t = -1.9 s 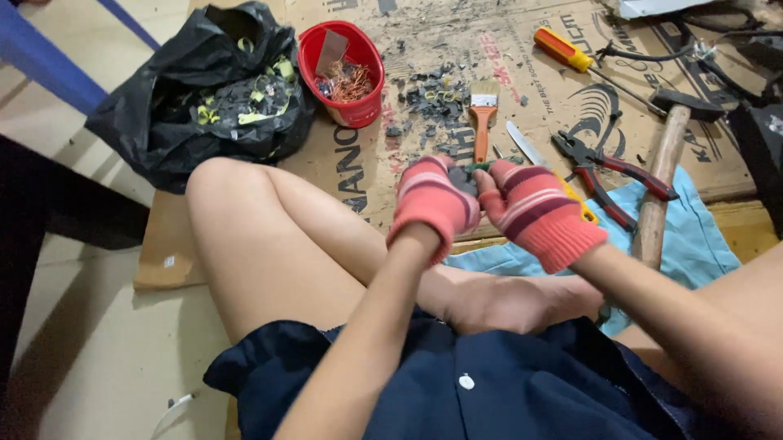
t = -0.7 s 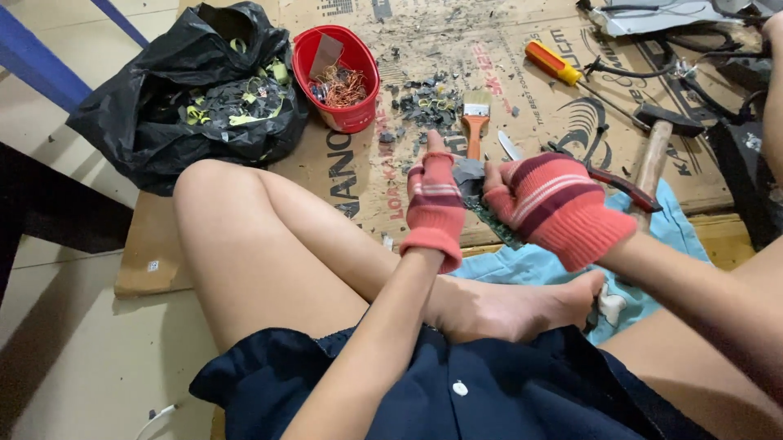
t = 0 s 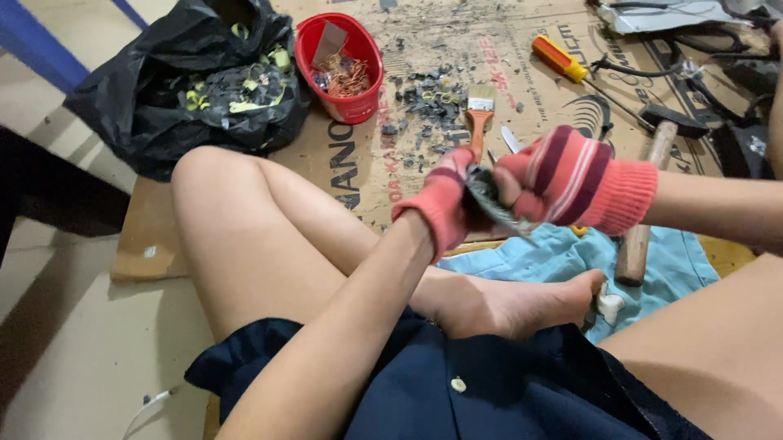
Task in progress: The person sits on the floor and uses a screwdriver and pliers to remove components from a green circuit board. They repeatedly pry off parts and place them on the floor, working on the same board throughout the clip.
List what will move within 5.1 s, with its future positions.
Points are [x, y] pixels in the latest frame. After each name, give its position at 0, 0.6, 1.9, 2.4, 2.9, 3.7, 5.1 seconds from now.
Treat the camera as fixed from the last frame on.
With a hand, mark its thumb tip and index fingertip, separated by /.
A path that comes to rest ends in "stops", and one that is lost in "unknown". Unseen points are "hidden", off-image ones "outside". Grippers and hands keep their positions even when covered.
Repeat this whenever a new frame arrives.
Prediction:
green circuit board: [492, 202] [477, 195] [413, 209] [296, 238] [300, 268] [335, 278] [400, 144]
red and black pliers: hidden hidden [569, 165] [539, 176] [487, 193] [459, 215] [451, 209]
black cylindrical capacitor: hidden hidden [416, 192] [300, 217] [316, 252] [349, 258] hidden
left hand: [473, 166]/[488, 170] [417, 144]/[445, 149] [376, 155]/[400, 170] [277, 219]/[281, 229] [319, 195]/[330, 225] [329, 205]/[313, 216] [394, 120]/[395, 103]
right hand: [495, 192]/[525, 197] [474, 167]/[485, 178] [580, 214]/[605, 210] [556, 216]/[541, 203] [513, 234]/[498, 212] [489, 254]/[463, 227] [479, 261]/[443, 242]

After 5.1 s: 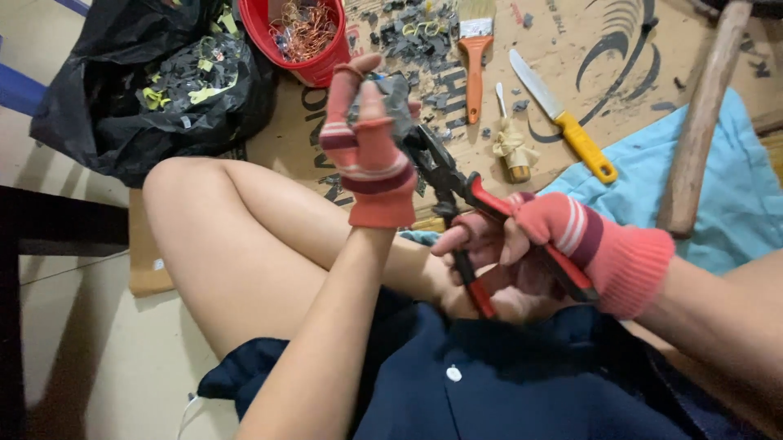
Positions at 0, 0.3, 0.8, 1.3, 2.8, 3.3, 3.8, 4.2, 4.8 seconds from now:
green circuit board: [396, 116] [402, 133] [401, 121] [422, 120] [476, 145] [494, 146] [482, 141] [468, 176] [460, 182]
red and black pliers: [471, 208] [472, 205] [473, 197] [479, 187] [530, 161] [546, 166] [543, 160] [545, 162] [534, 163]
black cylindrical capacitor: hidden hidden [411, 118] hidden hidden hidden [478, 119] [493, 170] [481, 174]
left hand: [381, 86]/[379, 60] [366, 70]/[405, 57] [348, 71]/[372, 57] [385, 70]/[386, 48] [430, 88]/[434, 102] [462, 83]/[472, 76] [433, 89]/[450, 92] [450, 109]/[476, 130] [449, 114]/[468, 139]
right hand: [516, 258]/[468, 238] [518, 263]/[453, 233] [519, 243]/[434, 218] [513, 229]/[443, 207] [556, 222]/[541, 199] [568, 242]/[564, 223] [575, 217]/[560, 202] [585, 209]/[573, 176] [580, 190]/[569, 161]

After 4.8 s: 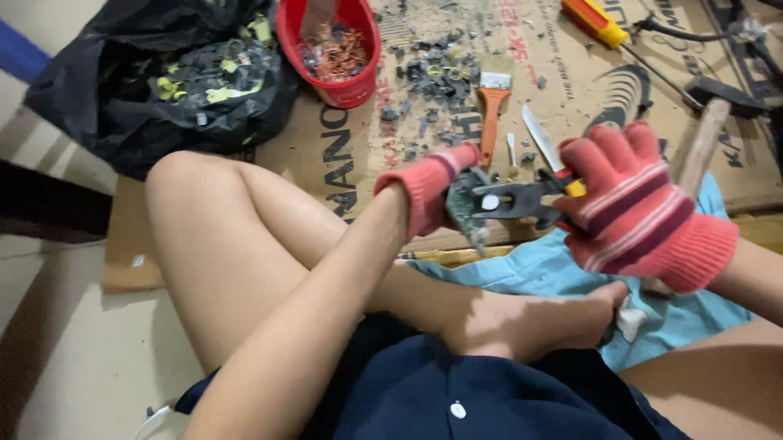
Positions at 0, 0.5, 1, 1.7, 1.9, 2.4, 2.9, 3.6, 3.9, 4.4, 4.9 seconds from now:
green circuit board: [465, 208] [482, 197] [482, 194] [532, 89] [504, 89] [516, 107] [573, 157] [432, 106] [451, 88] stops
red and black pliers: [538, 200] [546, 199] [553, 211] [599, 151] [590, 154] [580, 178] [595, 194] [556, 190] [564, 204] [517, 216] [505, 213]
black cylindrical capacitor: [489, 203] [502, 177] [498, 172] [554, 91] [528, 95] hidden hidden [526, 126] [534, 138] [467, 162] [457, 160]
left hand: [469, 142]/[481, 169] [465, 134]/[471, 156] [483, 141]/[488, 151] [485, 170]/[465, 118] [503, 172]/[484, 87] [437, 101]/[468, 51] [543, 144]/[565, 97] [456, 105]/[467, 156] [415, 145]/[439, 156] [470, 169]/[459, 141] [467, 171]/[458, 148]
right hand: [577, 231]/[571, 203] [566, 242]/[562, 211] [569, 258]/[556, 218] [604, 220]/[591, 189] [596, 208]/[578, 194] [572, 245]/[557, 212] [592, 263]/[572, 222] [549, 252]/[538, 217] [558, 258]/[521, 229] [529, 258]/[484, 231] [523, 259]/[477, 227]

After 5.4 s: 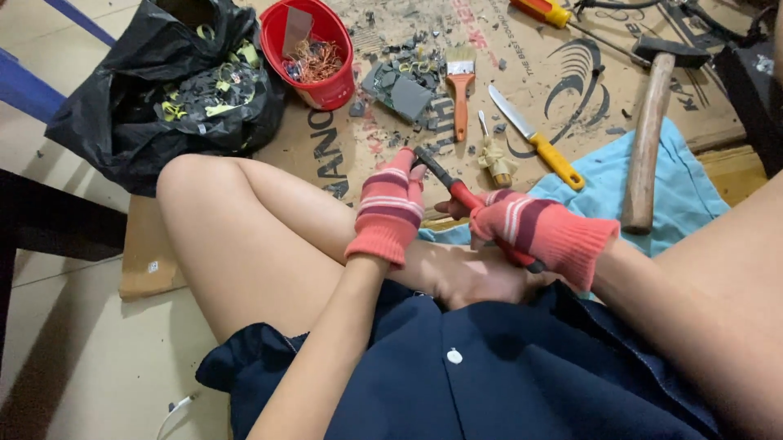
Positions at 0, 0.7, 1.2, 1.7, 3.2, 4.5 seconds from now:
green circuit board: [400, 92] [400, 92] [400, 92] [400, 92] [427, 164] [411, 155]
red and black pliers: [462, 194] [456, 196] [484, 190] [559, 134] [593, 128] [593, 128]
small screwdriver with wrapped handle: [492, 155] [492, 155] [492, 155] [492, 155] [493, 141] [438, 165]
black cylindrical capacitor: [415, 159] [410, 158] [361, 153] hidden hidden hidden
left hand: [421, 166]/[419, 156] [419, 165]/[420, 162] [363, 155]/[364, 150] [384, 104]/[353, 106] [403, 170]/[441, 192] [442, 222]/[426, 153]
right hand: [482, 234]/[440, 216] [470, 232]/[464, 226] [507, 251]/[489, 242] [565, 175]/[556, 177] [505, 165]/[513, 153] [474, 211]/[469, 207]

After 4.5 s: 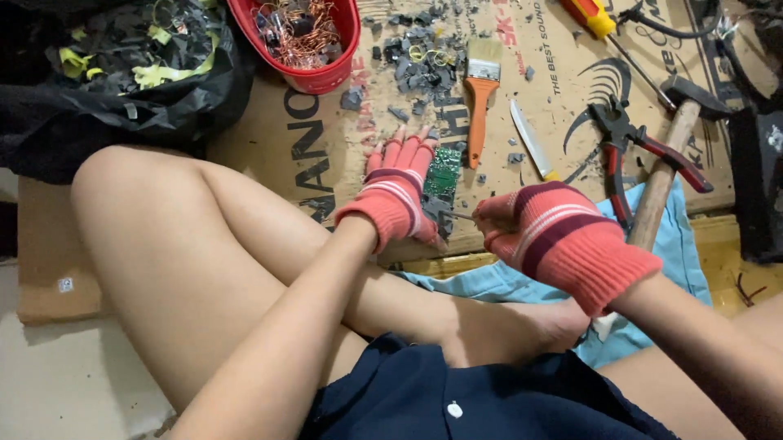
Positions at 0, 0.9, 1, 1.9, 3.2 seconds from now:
small screwdriver with wrapped handle: [483, 220] [418, 207] [415, 203] [422, 204] [473, 237]
left hand: [442, 238]/[431, 141] [446, 237]/[432, 139] [448, 237]/[433, 140] [446, 240]/[432, 144] [437, 201]/[430, 196]
right hand: [492, 246]/[481, 231] [476, 239]/[473, 222] [479, 233]/[475, 215] [485, 233]/[477, 220] [443, 279]/[466, 233]

